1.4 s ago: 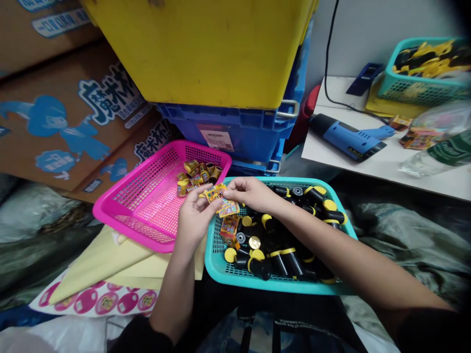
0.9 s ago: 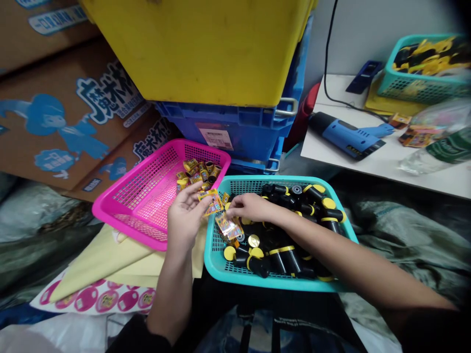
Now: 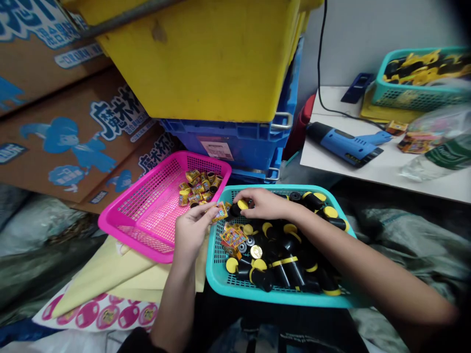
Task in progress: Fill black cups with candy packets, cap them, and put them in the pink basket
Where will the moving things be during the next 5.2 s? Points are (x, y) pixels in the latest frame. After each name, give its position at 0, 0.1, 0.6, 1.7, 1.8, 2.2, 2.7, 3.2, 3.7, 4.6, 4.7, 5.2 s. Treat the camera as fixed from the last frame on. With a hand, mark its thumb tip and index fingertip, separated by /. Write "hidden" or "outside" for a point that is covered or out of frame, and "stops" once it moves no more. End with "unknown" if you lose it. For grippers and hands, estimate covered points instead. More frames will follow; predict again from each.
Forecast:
orange printed wrapper sleeve: (219, 212) (220, 210) (222, 210) (227, 213) (228, 213) (221, 212) (227, 209) (224, 214) (233, 223) (189, 195) (190, 195) hidden
black cup with yellow cap: (238, 207) (243, 202) (233, 214) (232, 224) (233, 223) (232, 223) (242, 205) (238, 207) (236, 222) (190, 195) (191, 195) hidden
left hand: (220, 208)/(217, 203) (215, 206)/(213, 203) (219, 201)/(228, 196) (220, 204)/(224, 201) (222, 205)/(227, 201) (213, 200)/(220, 197) (221, 210)/(224, 204) (234, 218)/(228, 205) (247, 228)/(238, 213) (194, 195)/(183, 178) (199, 198)/(188, 180) (212, 208)/(215, 202)
right hand: (244, 213)/(236, 205) (246, 208)/(239, 198) (232, 227)/(222, 211) (232, 223)/(227, 209) (233, 224)/(231, 215) (234, 233)/(224, 221) (247, 205)/(245, 198) (241, 213)/(239, 201) (244, 214)/(228, 210) (229, 234)/(246, 229) (232, 238)/(243, 231) (230, 224)/(234, 225)

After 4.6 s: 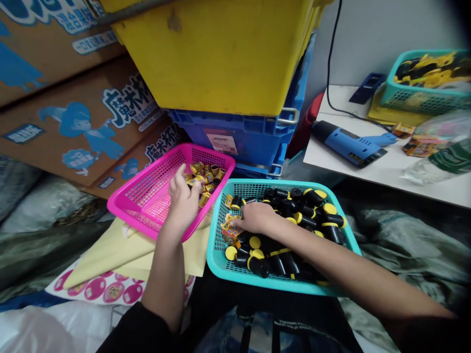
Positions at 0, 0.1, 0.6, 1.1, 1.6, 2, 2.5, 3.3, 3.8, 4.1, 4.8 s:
orange printed wrapper sleeve: hidden hidden (228, 218) (222, 206) (221, 202) (216, 202) (229, 203) (228, 207) (228, 203) (230, 210) (231, 213)
left hand: (197, 184)/(188, 167) (202, 187)/(193, 170) (214, 197)/(218, 191) (223, 199)/(215, 187) (224, 201)/(219, 194) (219, 198)/(205, 192) (227, 199)/(225, 197) (226, 202)/(225, 200) (235, 203)/(231, 197) (241, 214)/(237, 201) (243, 215)/(236, 201)
right hand: (229, 224)/(246, 220) (231, 227)/(242, 223) (231, 215)/(234, 217) (228, 210)/(227, 209) (233, 211)/(229, 208) (232, 201)/(232, 200) (230, 201)/(240, 207) (249, 202)/(243, 197) (242, 208)/(244, 191) (248, 198)/(236, 196) (245, 203)/(239, 208)

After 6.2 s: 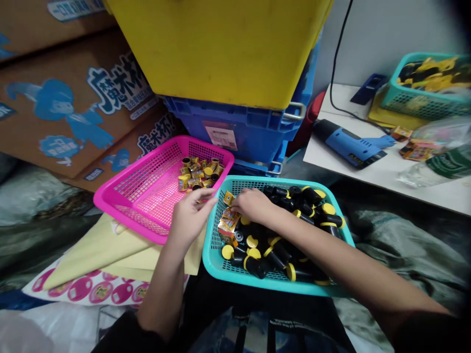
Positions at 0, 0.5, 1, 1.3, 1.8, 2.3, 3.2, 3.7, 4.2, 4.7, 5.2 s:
orange printed wrapper sleeve: (233, 211) (226, 190) (233, 202) (235, 202) (239, 206) (232, 211) (227, 218) hidden hidden hidden hidden
black cup with yellow cap: hidden hidden hidden (251, 187) (248, 201) (242, 208) (235, 214) hidden hidden hidden hidden
orange printed wrapper sleeve: hidden hidden hidden hidden hidden hidden hidden (232, 212) (226, 196) (219, 193) (228, 192)
left hand: (218, 198)/(217, 190) (228, 198)/(218, 184) (231, 198)/(226, 196) (232, 201)/(229, 197) (238, 204)/(236, 197) (245, 214)/(239, 199) (247, 222)/(237, 204) (208, 187)/(201, 174) (224, 199)/(219, 188) (216, 194)/(204, 180) (225, 192)/(220, 186)
right hand: (233, 209)/(237, 211) (226, 194)/(233, 201) (252, 216)/(249, 211) (259, 185)/(253, 180) (249, 208)/(246, 193) (250, 202)/(237, 202) (244, 210)/(239, 206) (231, 216)/(238, 211) (226, 200)/(229, 204) (230, 184)/(225, 202) (238, 192)/(241, 197)

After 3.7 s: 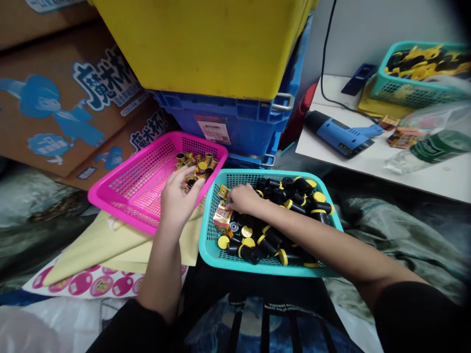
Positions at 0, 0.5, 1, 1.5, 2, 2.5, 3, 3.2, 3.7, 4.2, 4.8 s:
orange printed wrapper sleeve: (227, 206) (219, 189) (212, 186) (222, 186) (229, 199) (225, 193) (224, 194) (224, 195) (226, 195) (230, 194) (231, 196)
black cup with yellow cap: hidden hidden hidden hidden hidden (241, 183) (244, 191) (243, 195) (260, 199) (253, 198) (246, 192)
left hand: (201, 180)/(195, 168) (217, 192)/(212, 182) (210, 186)/(197, 175) (218, 185)/(214, 179) (229, 194)/(226, 189) (220, 192)/(221, 189) (215, 192)/(218, 188) (216, 191)/(220, 187) (218, 190)/(219, 186) (227, 193)/(225, 189) (224, 195)/(226, 191)
right hand: (227, 209)/(233, 205) (220, 192)/(223, 197) (223, 177)/(220, 195) (232, 185)/(236, 191) (244, 204)/(239, 198) (243, 188)/(242, 181) (247, 187)/(247, 187) (242, 187)/(245, 191) (251, 180)/(249, 194) (237, 193)/(247, 209) (251, 188)/(250, 182)

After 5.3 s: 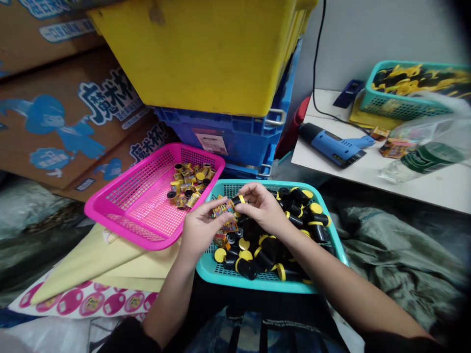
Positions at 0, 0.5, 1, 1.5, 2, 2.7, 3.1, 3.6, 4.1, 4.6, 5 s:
orange printed wrapper sleeve: (223, 208) (225, 217) (225, 216) hidden hidden hidden hidden hidden hidden hidden hidden
black cup with yellow cap: (236, 202) (234, 214) (233, 214) hidden hidden hidden hidden hidden hidden hidden hidden
orange printed wrapper sleeve: hidden hidden hidden (227, 219) (220, 207) (213, 196) (226, 202) (221, 207) (217, 204) (221, 202) (222, 205)
black cup with yellow cap: hidden hidden hidden hidden hidden hidden hidden (244, 182) (241, 200) (238, 194) (235, 199)
left hand: (231, 211)/(226, 198) (240, 222)/(234, 206) (232, 219)/(235, 203) (188, 190)/(170, 171) (224, 212)/(223, 202) (216, 196)/(203, 184) (225, 203)/(219, 194) (219, 207)/(213, 204) (221, 206)/(215, 199) (216, 203)/(219, 200) (227, 207)/(224, 196)
right hand: (236, 209)/(242, 196) (239, 204)/(224, 206) (250, 191)/(226, 205) (230, 221)/(236, 218) (225, 212)/(228, 216) (212, 189)/(220, 202) (234, 203)/(232, 203) (245, 177)/(236, 180) (221, 201)/(234, 208) (245, 193)/(240, 186) (237, 208)/(232, 195)

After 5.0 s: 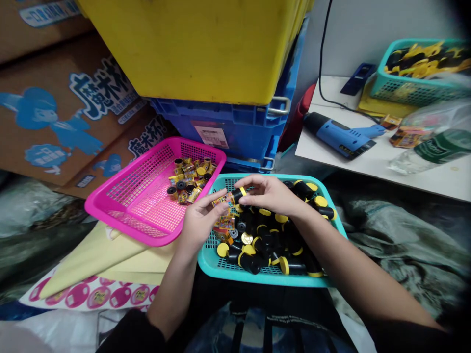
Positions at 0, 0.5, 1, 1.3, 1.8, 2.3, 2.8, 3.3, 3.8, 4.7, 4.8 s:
orange printed wrapper sleeve: (223, 201) (219, 208) (217, 212) (219, 217) (213, 210) hidden hidden hidden hidden hidden hidden
black cup with yellow cap: (237, 194) (229, 205) (226, 209) (223, 215) (216, 208) hidden hidden hidden hidden hidden hidden
orange printed wrapper sleeve: hidden hidden hidden hidden hidden (223, 214) (220, 214) (213, 191) (222, 196) stops
left hand: (229, 203)/(225, 191) (231, 211)/(226, 198) (233, 215)/(226, 201) (234, 218)/(228, 206) (211, 210)/(211, 195) (192, 192)/(184, 176) (221, 212)/(219, 204) (224, 196)/(212, 183) (222, 197)/(209, 192) (213, 198)/(213, 197) (212, 198)/(213, 196)
right hand: (239, 203)/(233, 190) (235, 199)/(221, 196) (232, 206)/(224, 201) (226, 213)/(226, 207) (234, 191)/(223, 198) (226, 223)/(228, 213) (225, 215)/(230, 217) (216, 192)/(229, 201) (248, 208)/(242, 205) (243, 184)/(237, 184) (243, 183)/(238, 182)

